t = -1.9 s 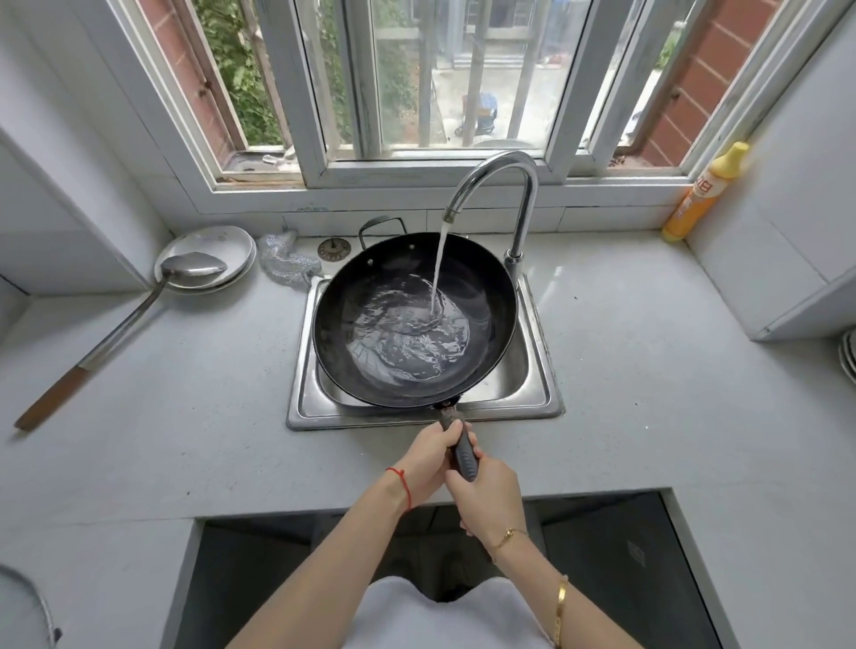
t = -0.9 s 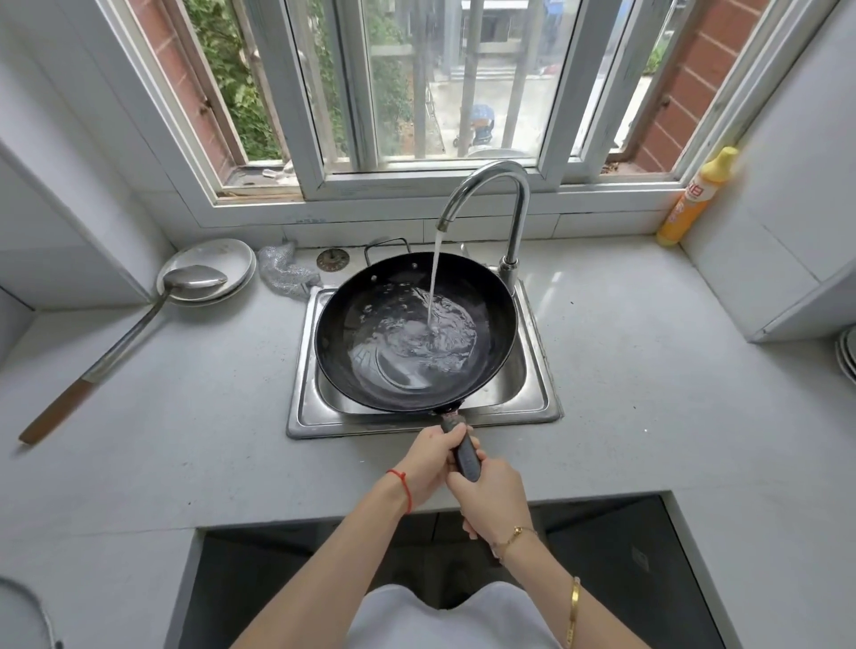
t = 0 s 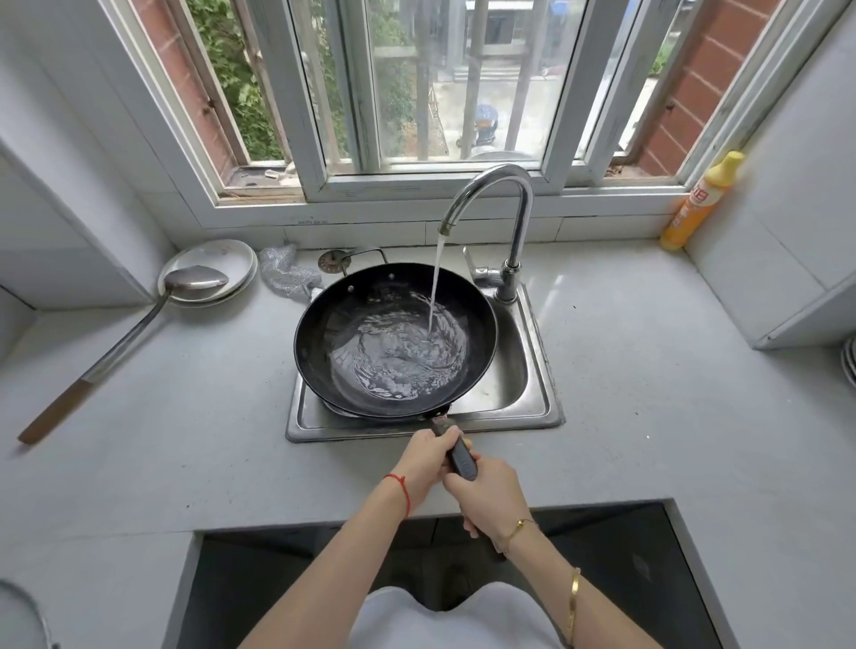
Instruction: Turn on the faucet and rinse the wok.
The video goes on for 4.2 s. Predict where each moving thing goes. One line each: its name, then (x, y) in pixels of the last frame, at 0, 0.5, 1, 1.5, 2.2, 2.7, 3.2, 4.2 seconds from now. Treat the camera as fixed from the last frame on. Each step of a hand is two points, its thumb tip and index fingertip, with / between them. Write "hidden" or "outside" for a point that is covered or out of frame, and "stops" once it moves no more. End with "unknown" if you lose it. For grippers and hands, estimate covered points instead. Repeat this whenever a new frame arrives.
black wok with long handle: (396, 341) (397, 334) (390, 329) (401, 334) (371, 326) (358, 311) (374, 313) (408, 322)
left hand: (460, 431)/(462, 439) (459, 441)/(461, 446) (444, 432)/(445, 435) (459, 435)/(457, 440) (425, 432)/(415, 449) (413, 426)/(401, 432) (416, 428)/(420, 438) (448, 429)/(447, 432)
right hand: (447, 472)/(450, 482) (443, 480)/(447, 487) (426, 469)/(428, 479) (440, 475)/(443, 486) (403, 477)/(410, 491) (391, 468)/(411, 486) (398, 480)/(425, 494) (439, 460)/(438, 487)

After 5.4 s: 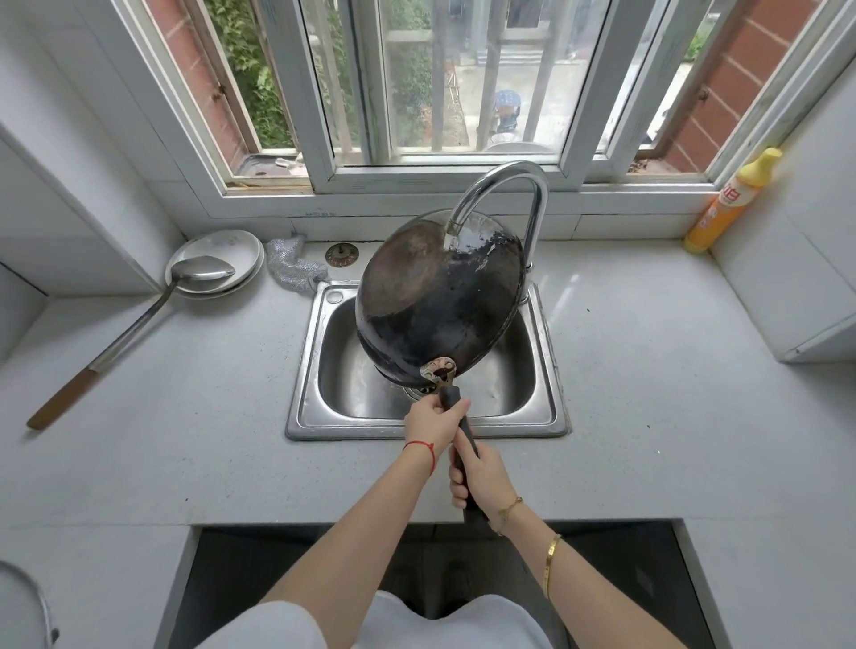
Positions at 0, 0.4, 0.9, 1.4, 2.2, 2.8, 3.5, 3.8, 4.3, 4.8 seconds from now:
black wok with long handle: (439, 298) (443, 299) (440, 313) (443, 322) (436, 310) (434, 311) (436, 319) (450, 315) (448, 325) (431, 330)
left hand: (471, 401)/(463, 411) (467, 393)/(460, 405) (468, 416)/(461, 426) (468, 424)/(461, 434) (458, 410)/(452, 422) (459, 415)/(454, 422) (458, 418)/(454, 427) (471, 415)/(464, 425) (473, 429)/(466, 443) (456, 434)/(449, 447)
right hand: (453, 430)/(449, 464) (453, 425)/(446, 458) (453, 449)/(446, 484) (453, 459)/(445, 494) (443, 443)/(434, 480) (444, 446)/(436, 481) (443, 448)/(435, 485) (454, 446)/(443, 482) (458, 463)/(450, 500) (441, 469)/(434, 506)

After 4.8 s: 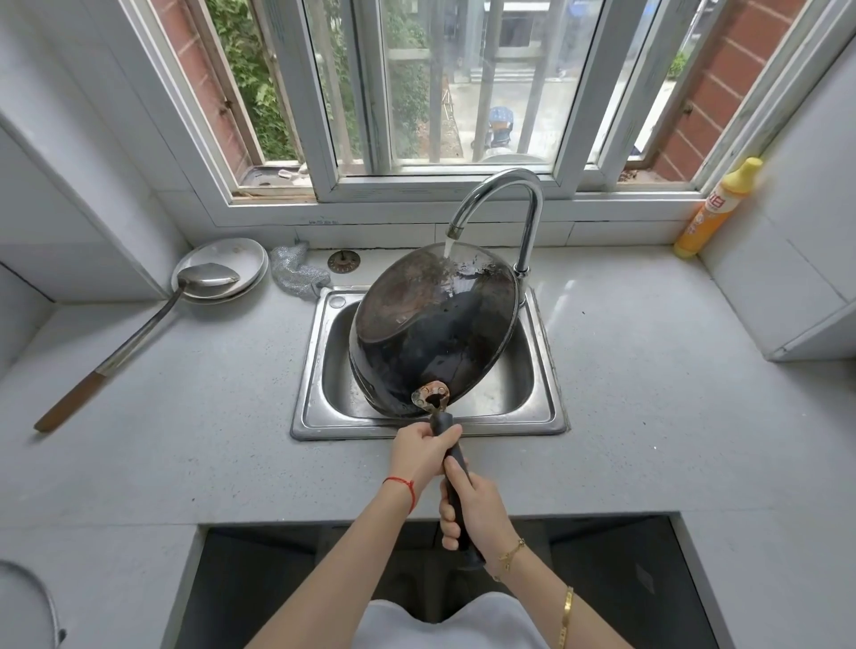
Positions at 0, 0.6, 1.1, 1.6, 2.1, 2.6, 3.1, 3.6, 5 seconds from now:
black wok with long handle: (433, 329) (435, 306) (418, 301) (432, 314) (427, 313) (400, 312) (386, 308) (373, 307) (418, 328)
left hand: (459, 429)/(452, 443) (461, 404)/(455, 417) (448, 396)/(442, 409) (457, 414)/(453, 425) (451, 416)/(449, 423) (429, 415)/(429, 421) (424, 414)/(427, 420) (426, 416)/(440, 423) (435, 433)/(459, 442)
right hand: (446, 462)/(439, 497) (444, 432)/(438, 468) (432, 425)/(425, 460) (443, 444)/(436, 477) (440, 447)/(436, 478) (419, 444)/(415, 478) (416, 446)/(413, 473) (424, 448)/(424, 457) (433, 463)/(449, 470)

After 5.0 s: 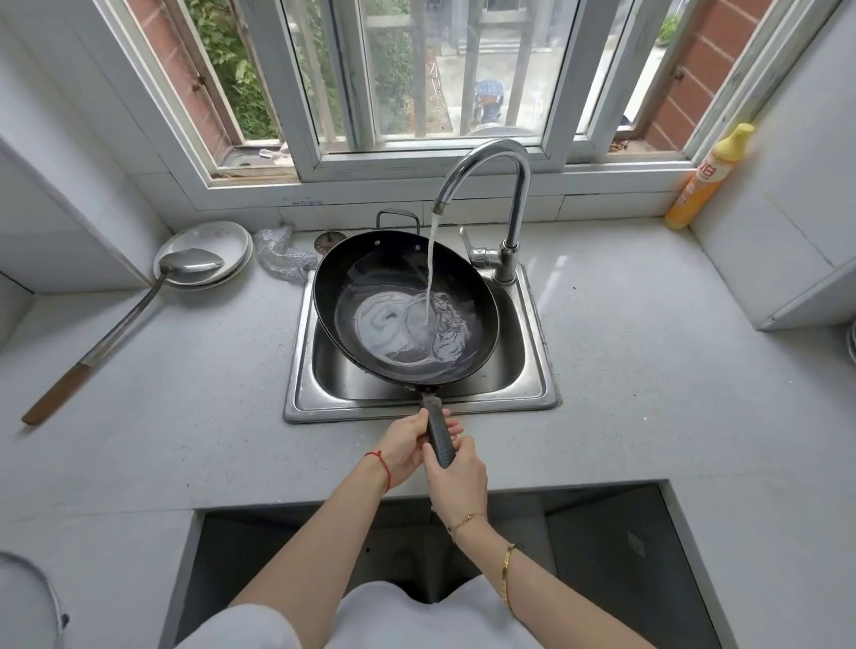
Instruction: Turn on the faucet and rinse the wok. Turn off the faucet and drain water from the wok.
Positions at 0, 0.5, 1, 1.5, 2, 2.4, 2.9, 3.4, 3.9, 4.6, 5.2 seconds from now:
left hand: (427, 412)/(451, 420) (420, 426)/(442, 437) (413, 428)/(435, 438) (411, 430)/(432, 441) (410, 429)/(432, 439) (412, 434)/(432, 440) (412, 429)/(433, 438) (407, 433)/(432, 439) (407, 428)/(432, 436) (412, 430)/(431, 440) (423, 433)/(432, 436)
right hand: (425, 442)/(441, 448) (415, 457)/(422, 456) (408, 463)/(415, 461) (403, 460)/(408, 471) (402, 461)/(415, 477) (490, 308)/(468, 320) (485, 245)/(458, 258) (490, 236)/(460, 242) (495, 256)/(470, 267) (431, 433)/(440, 446) (410, 457)/(408, 476)

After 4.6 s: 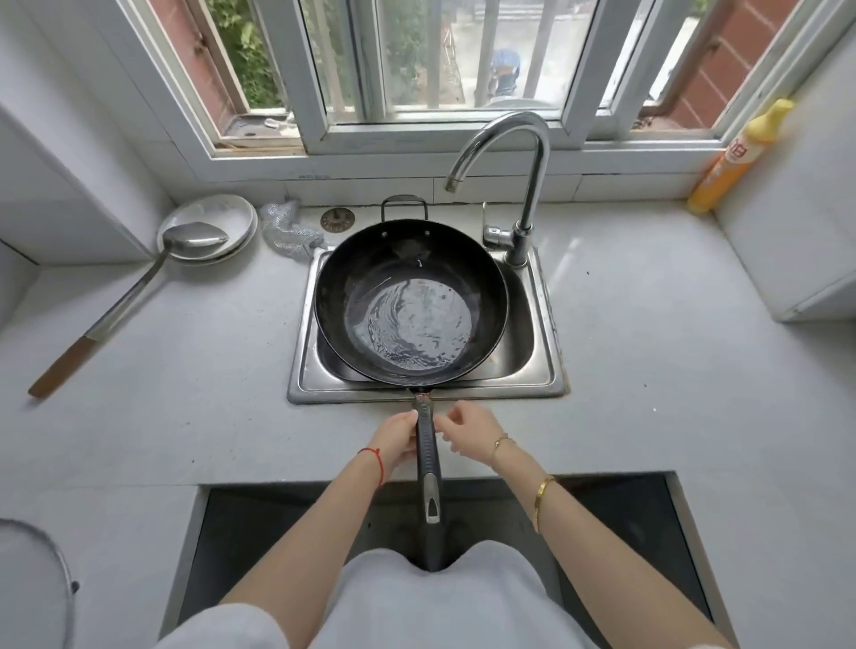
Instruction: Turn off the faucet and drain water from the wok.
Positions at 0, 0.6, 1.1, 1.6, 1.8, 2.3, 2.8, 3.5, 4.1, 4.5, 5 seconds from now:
black wok with long handle: (411, 304) (410, 305) (408, 307) (394, 295) (407, 305) (400, 302) (398, 302) (396, 295) (385, 285) (367, 255) (359, 214)
left hand: (417, 413)/(436, 425) (428, 417)/(438, 421) (435, 420)/(447, 422) (431, 419)/(436, 419) (433, 413)/(440, 419) (446, 418)/(457, 422) (441, 406)/(449, 416) (444, 406)/(452, 413) (425, 400)/(413, 419) (407, 389)/(397, 410) (391, 364)/(381, 375)
right hand: (436, 417)/(445, 431) (415, 441)/(412, 460) (418, 443)/(421, 457) (414, 441)/(414, 461) (411, 436)/(413, 451) (429, 445)/(432, 455) (421, 429)/(422, 445) (427, 431)/(428, 443) (400, 431)/(405, 449) (378, 418)/(398, 444) (343, 400)/(377, 418)

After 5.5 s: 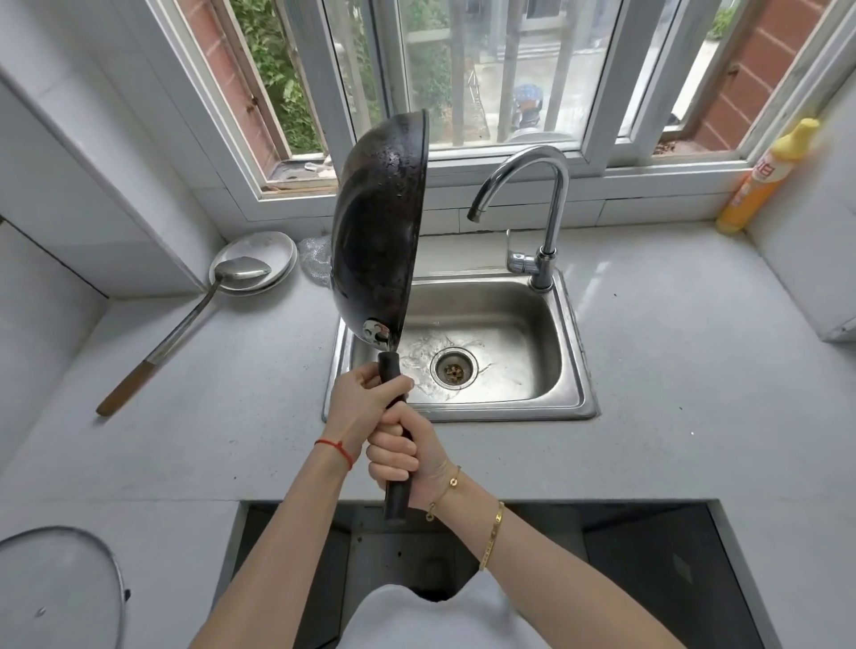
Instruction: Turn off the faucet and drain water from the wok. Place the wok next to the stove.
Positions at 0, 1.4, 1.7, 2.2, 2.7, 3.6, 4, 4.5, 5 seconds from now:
black wok with long handle: (380, 230) (362, 191) (362, 192) (362, 208) (352, 231) (303, 318) (291, 349) (399, 398) (687, 607)
left hand: (410, 382)/(401, 386) (403, 373)/(389, 379) (403, 371)/(392, 376) (411, 371)/(402, 377) (418, 370)/(417, 376) (394, 427)/(410, 426) (362, 485)/(384, 486) (427, 585)/(446, 590) outside
right hand: (371, 419)/(399, 436) (359, 419)/(392, 437) (360, 418)/(393, 436) (372, 415)/(403, 430) (388, 415)/(419, 422) (383, 485)/(380, 478) (345, 540)/(344, 556) (384, 639)/outside outside

